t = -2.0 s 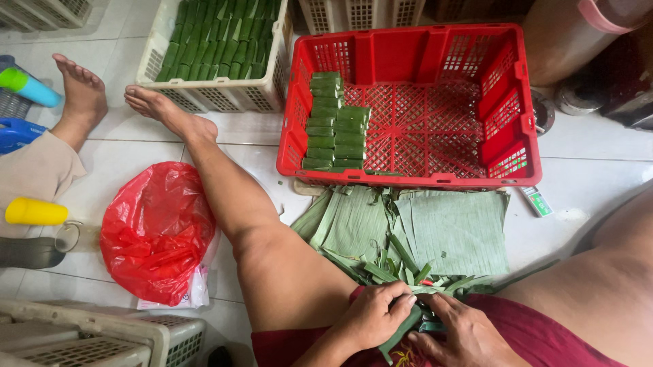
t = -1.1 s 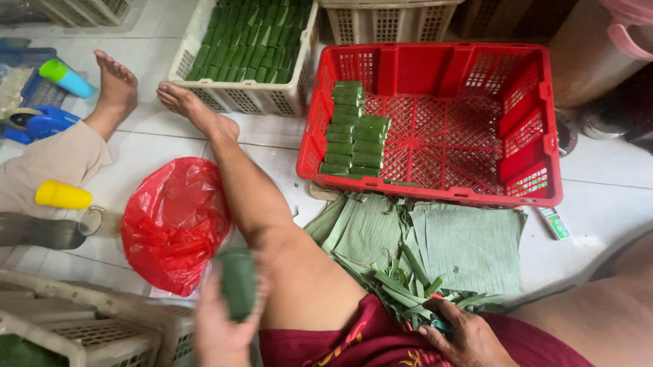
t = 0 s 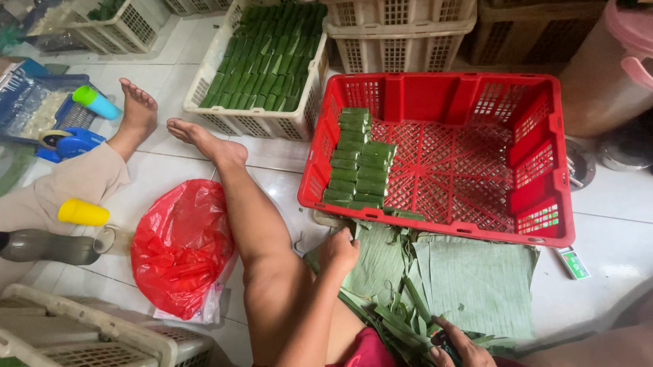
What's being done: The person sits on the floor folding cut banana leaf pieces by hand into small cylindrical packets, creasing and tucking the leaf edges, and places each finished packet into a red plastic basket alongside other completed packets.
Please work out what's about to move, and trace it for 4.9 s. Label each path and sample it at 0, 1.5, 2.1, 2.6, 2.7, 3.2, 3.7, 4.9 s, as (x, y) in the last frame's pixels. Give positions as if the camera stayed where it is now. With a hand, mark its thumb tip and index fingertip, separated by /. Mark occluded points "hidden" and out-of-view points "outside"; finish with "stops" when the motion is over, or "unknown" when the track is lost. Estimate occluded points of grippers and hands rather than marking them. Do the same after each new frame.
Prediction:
small stapler: (442, 343) (442, 296) (408, 294) (383, 140) hidden hidden hidden (412, 188)
ribbed banana leaf piece: hidden (405, 291) (389, 273) (372, 235) (349, 201) (373, 202) (384, 217) (384, 239)
small banana leaf roll: (406, 214) (406, 214) (406, 214) (406, 214) (406, 214) (406, 214) (398, 216) (412, 227)
left hand: (359, 240)/(350, 237) (393, 270)/(400, 260) (387, 263)/(395, 263) (372, 233)/(379, 217) (312, 160)/(315, 145) (171, 59)/(171, 79) (180, 73)/(179, 89) (380, 232)/(390, 219)
right hand: (430, 346)/(434, 313) (421, 290)/(428, 278) (397, 292)/(401, 266) (373, 136)/(373, 132) (358, 134)/(366, 125) (349, 127)/(349, 114) (397, 203)/(385, 192) (394, 210)/(394, 191)

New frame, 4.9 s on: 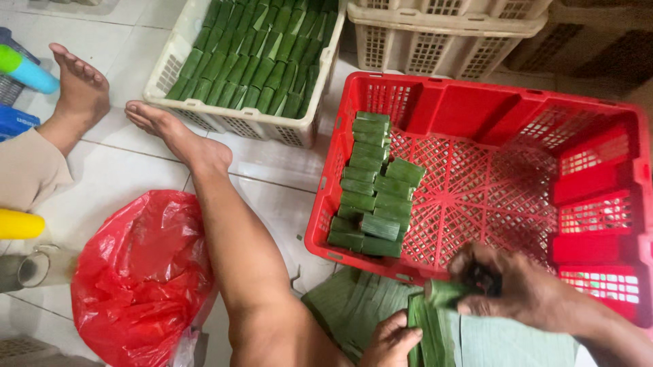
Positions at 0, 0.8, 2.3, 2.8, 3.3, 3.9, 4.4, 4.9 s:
small stapler: (483, 278) outside outside outside outside outside outside outside
ribbed banana leaf piece: (431, 332) outside outside outside hidden hidden hidden hidden
small banana leaf roll: (449, 294) outside outside (515, 353) hidden hidden hidden hidden
wide banana leaf wrapper: hidden hidden (529, 362) outside outside outside outside outside
left hand: (425, 322)/(437, 302) outside/(451, 364) outside outside outside outside outside outside
right hand: (458, 311)/(451, 274) outside outside outside/(550, 363) outside outside outside outside

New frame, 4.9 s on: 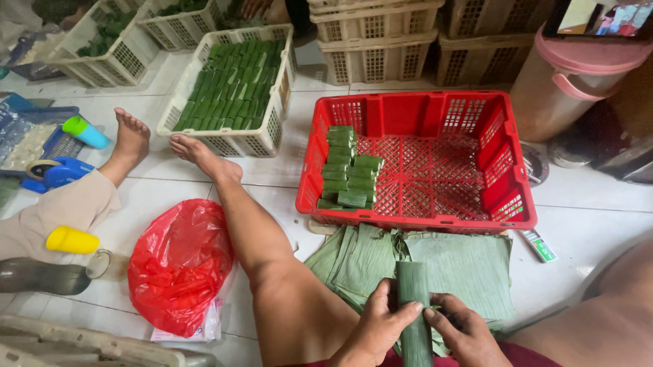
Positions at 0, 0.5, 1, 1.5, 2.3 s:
wide banana leaf wrapper: (413, 311) (415, 330) (416, 344) (420, 351) (416, 345)
left hand: (418, 306)/(412, 290) (404, 299)/(407, 300) (405, 312)/(404, 304) (401, 312)/(405, 312) (409, 303)/(421, 318)
right hand: (429, 312)/(430, 304) (418, 299)/(416, 306) (427, 322)/(423, 312) (430, 330)/(425, 323) (243, 137)/(178, 111)

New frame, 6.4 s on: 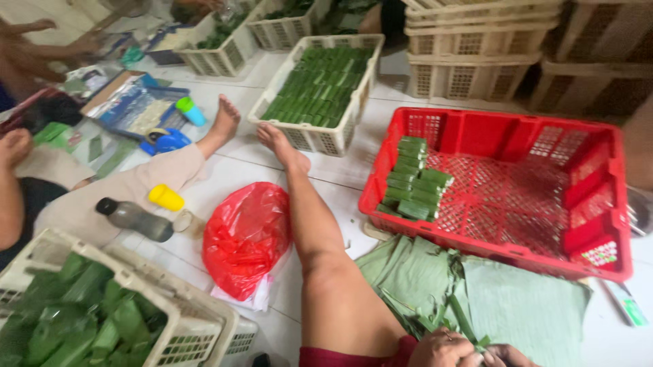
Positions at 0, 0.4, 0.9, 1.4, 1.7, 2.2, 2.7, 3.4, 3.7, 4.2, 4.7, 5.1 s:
small stapler: hidden outside outside outside outside outside (509, 365) outside (510, 342) (489, 311) (485, 272) (470, 259)
wide banana leaf wrapper: (477, 352) outside outside outside outside hidden hidden hidden hidden hidden hidden hidden
pale banana leaf piece: hidden hidden hidden hidden hidden (417, 280) (417, 280) (434, 284) (460, 309) (462, 307) (448, 271) (430, 264)
left hand: (472, 357)/(464, 356) (460, 340)/(465, 333) (467, 362)/(460, 360) outside (443, 344)/(448, 351) (114, 340)/(162, 285) (423, 259)/(403, 244) (437, 271)/(428, 266) (452, 294)/(466, 277) (449, 278)/(452, 276) (415, 242)/(418, 228) (398, 233)/(382, 211)
right hand: (392, 247)/(393, 242) (489, 355)/(483, 347) outside/(478, 352) outside outside outside/(496, 361) (493, 359)/(499, 354) (506, 347)/(496, 333) (498, 326)/(489, 314) (473, 308)/(491, 293) (462, 265)/(471, 260) (449, 254)/(447, 252)

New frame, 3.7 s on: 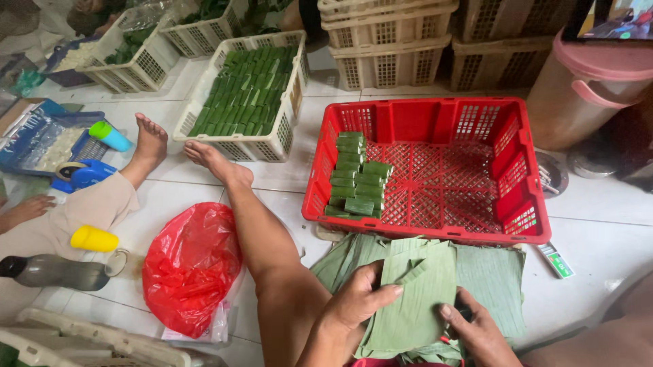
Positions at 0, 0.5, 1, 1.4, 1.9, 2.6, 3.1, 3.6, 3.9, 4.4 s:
small stapler: (458, 317) (438, 291) (430, 255) (416, 246) (396, 258) (409, 267) (395, 270) (408, 279) (414, 194) hidden
pale banana leaf piece: (413, 296) (417, 291) (399, 260) (382, 257) (378, 251) (391, 266) (380, 269) (387, 275) (391, 265) (405, 253)
left hand: (398, 288)/(408, 269) (399, 268)/(402, 265) (362, 241)/(364, 226) (345, 235)/(328, 216) (337, 235)/(338, 228) (364, 252)/(366, 243) (361, 246)/(363, 246) (364, 250)/(369, 238) (374, 250)/(377, 238) (384, 237)/(388, 232)
right hand: (446, 305)/(438, 294) (424, 291)/(438, 274) (410, 253)/(417, 246) (396, 244)/(395, 243) (375, 255)/(383, 258) (402, 264)/(408, 248) (378, 270)/(386, 247) (389, 276)/(395, 275) (397, 194)/(399, 188) (355, 148)/(361, 141)

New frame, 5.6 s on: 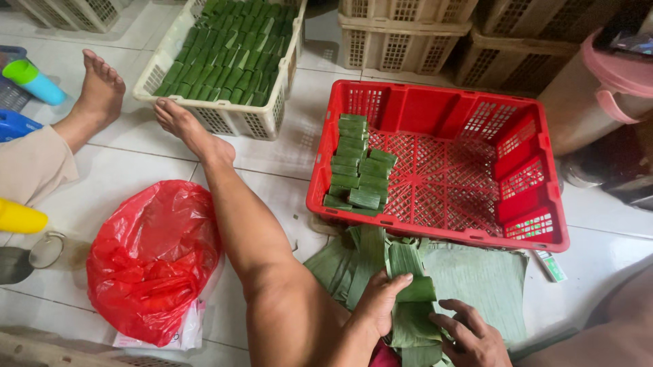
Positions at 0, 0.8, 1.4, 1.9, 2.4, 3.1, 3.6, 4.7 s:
small stapler: (458, 326) (457, 327) (470, 337) (524, 299) (511, 300) (522, 315) (492, 328) (485, 342)
small banana leaf roll: (415, 290) (427, 303) (435, 325) (486, 285) (464, 287) hidden hidden hidden
pale banana leaf piece: (416, 321) (426, 296) (443, 326) (501, 287) (483, 290) hidden hidden hidden
wide banana leaf wrapper: hidden hidden (468, 288) (468, 288) (473, 291) (461, 304) (461, 317) outside
left hand: (410, 277)/(416, 271) (407, 282)/(420, 282) (448, 322)/(440, 316) (458, 294)/(435, 274) (474, 284)/(474, 274) (480, 308)/(471, 291) (483, 314)/(473, 287) (453, 337)/(458, 333)
right hand: (441, 330)/(436, 310) (434, 319)/(440, 297) (452, 340)/(448, 317) (502, 290)/(506, 277) (491, 294)/(482, 283) (506, 307)/(499, 296) (473, 330)/(479, 299) (458, 331)/(454, 326)

